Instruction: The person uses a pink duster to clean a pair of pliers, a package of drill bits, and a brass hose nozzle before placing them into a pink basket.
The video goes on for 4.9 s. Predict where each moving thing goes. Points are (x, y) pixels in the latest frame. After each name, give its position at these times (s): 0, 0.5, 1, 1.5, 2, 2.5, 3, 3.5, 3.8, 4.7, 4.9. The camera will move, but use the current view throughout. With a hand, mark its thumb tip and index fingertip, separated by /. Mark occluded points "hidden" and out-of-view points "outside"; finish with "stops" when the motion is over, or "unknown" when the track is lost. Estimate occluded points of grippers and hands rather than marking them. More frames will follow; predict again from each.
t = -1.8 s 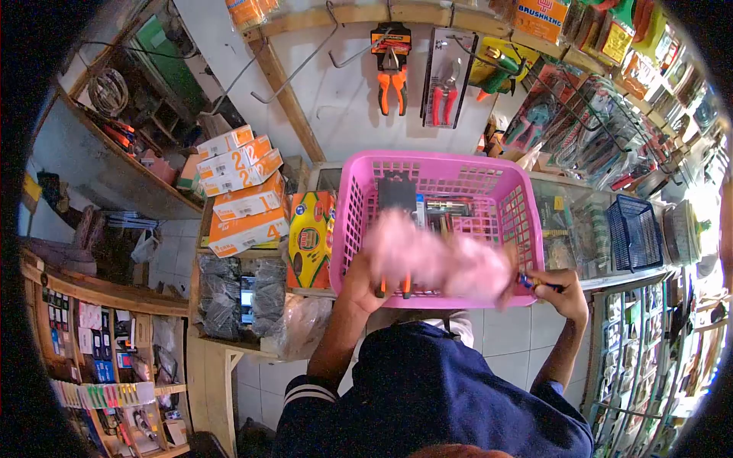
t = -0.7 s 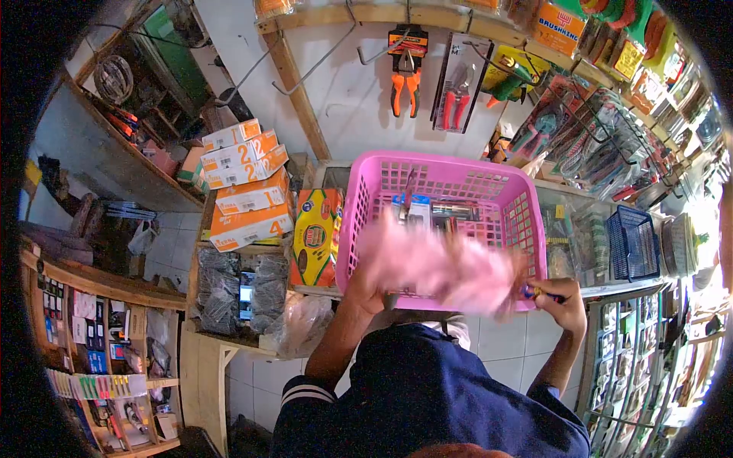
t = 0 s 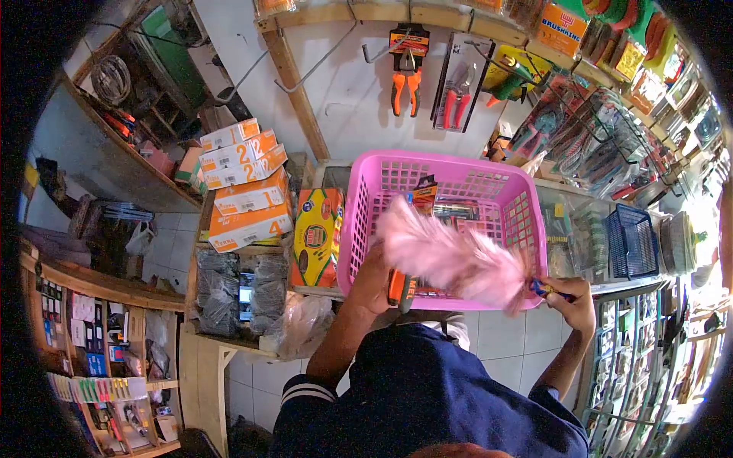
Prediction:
pink feather duster: (460, 261) (458, 287) (494, 197) (438, 229) (439, 228) (440, 230) (440, 228) (442, 229) (443, 229) (488, 180) (498, 176)
orange-handled pliers on a card: (411, 243) (406, 229) (391, 236) (363, 156) (362, 135) (409, 92) (410, 67) (427, 76) (424, 74) (407, 73) (407, 73)
left hand: (397, 241)/(410, 231) (393, 241)/(399, 233) (393, 241)/(394, 231) (382, 197)/(340, 146) (385, 168)/(343, 124) (429, 112)/(397, 85) (424, 87)/(397, 63) (422, 63)/(386, 44) (436, 58)/(433, 54) (432, 152)/(417, 142) (440, 202)/(426, 188)
right hand: (548, 294)/(545, 275) (546, 298)/(541, 281) (550, 257)/(552, 241) (496, 273)/(497, 253) (497, 274)/(498, 254) (496, 274)/(495, 254) (497, 274)/(497, 255) (500, 268)/(500, 253) (498, 270)/(500, 256) (533, 251)/(534, 237) (538, 246)/(539, 232)

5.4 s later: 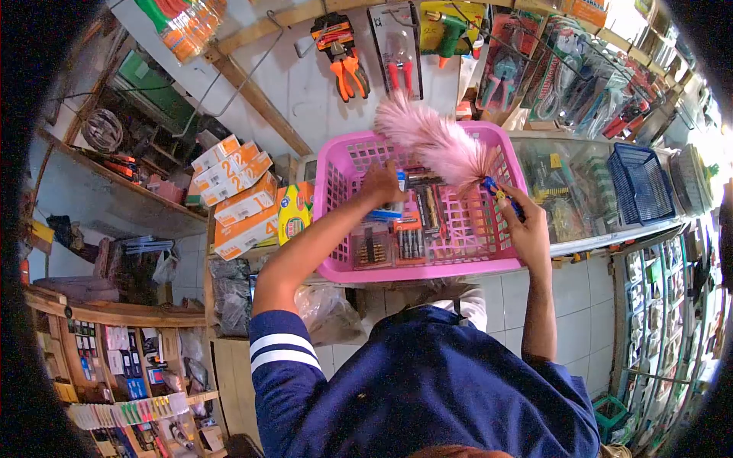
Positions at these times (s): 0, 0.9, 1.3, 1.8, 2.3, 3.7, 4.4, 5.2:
pink feather duster: (439, 142) (433, 148) (437, 140) (439, 142) (443, 146) (428, 248) (441, 208) (440, 221)
blue and white drill bit package: (389, 197) (406, 218) (439, 232) (466, 226) stops
packaged brass hose nozzle: (429, 208) (429, 208) (429, 208) (429, 208) (440, 217) (362, 218) (369, 209) (368, 215)
left hand: (407, 198)/(387, 161) (422, 219)/(407, 189) (456, 229)/(437, 198) (458, 194)/(458, 171) (459, 199)/(454, 167) (344, 232)/(360, 211) (352, 215)/(373, 205) (352, 214)/(371, 197)
right hand: (503, 202)/(503, 186) (500, 205)/(502, 191) (503, 200)/(505, 187) (504, 203)/(505, 189) (510, 202)/(507, 188) (529, 233)/(516, 218) (548, 200)/(535, 180) (545, 190)/(531, 170)

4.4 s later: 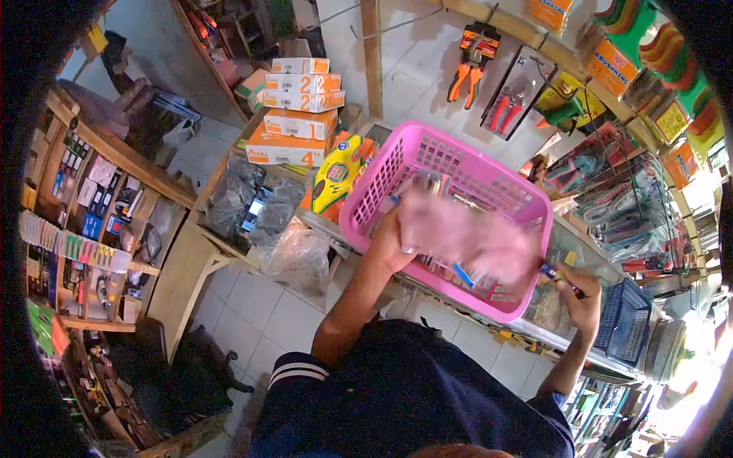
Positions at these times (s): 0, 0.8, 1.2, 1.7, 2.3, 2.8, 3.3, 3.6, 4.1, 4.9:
pink feather duster: (475, 237) (468, 247) (479, 232) (409, 223) (384, 238) (377, 244) (383, 240) (398, 231) (418, 226) (409, 231)
packaged brass hose nozzle: (424, 200) (425, 206) (426, 208) (378, 198) (372, 179) (337, 185) (331, 190) (353, 219) (377, 229) (367, 220)
left hand: (404, 196)/(426, 199) (406, 195)/(430, 192) (408, 191)/(432, 198) (372, 204)/(394, 188) (335, 203)/(379, 171) (319, 202)/(357, 174) (311, 201)/(347, 172) (329, 217)/(356, 202) (351, 220)/(387, 206) (338, 210)/(371, 188)
right hand: (559, 285)/(559, 264) (563, 276)/(562, 254) (567, 282)/(566, 262) (480, 305)/(480, 284) (449, 324)/(453, 303) (439, 320)/(440, 300) (446, 320)/(449, 301) (450, 317)/(450, 299) stops

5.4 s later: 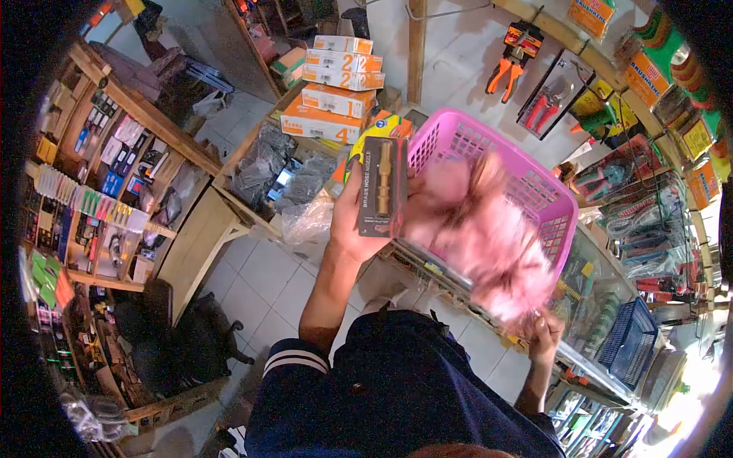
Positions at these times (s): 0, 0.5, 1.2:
pink feather duster: (481, 240) (463, 280) (462, 269)
packaged brass hose nozzle: (383, 187) (408, 199) (412, 188)
left hand: (357, 162)/(398, 154) (396, 175)/(457, 181) (392, 167)/(449, 161)

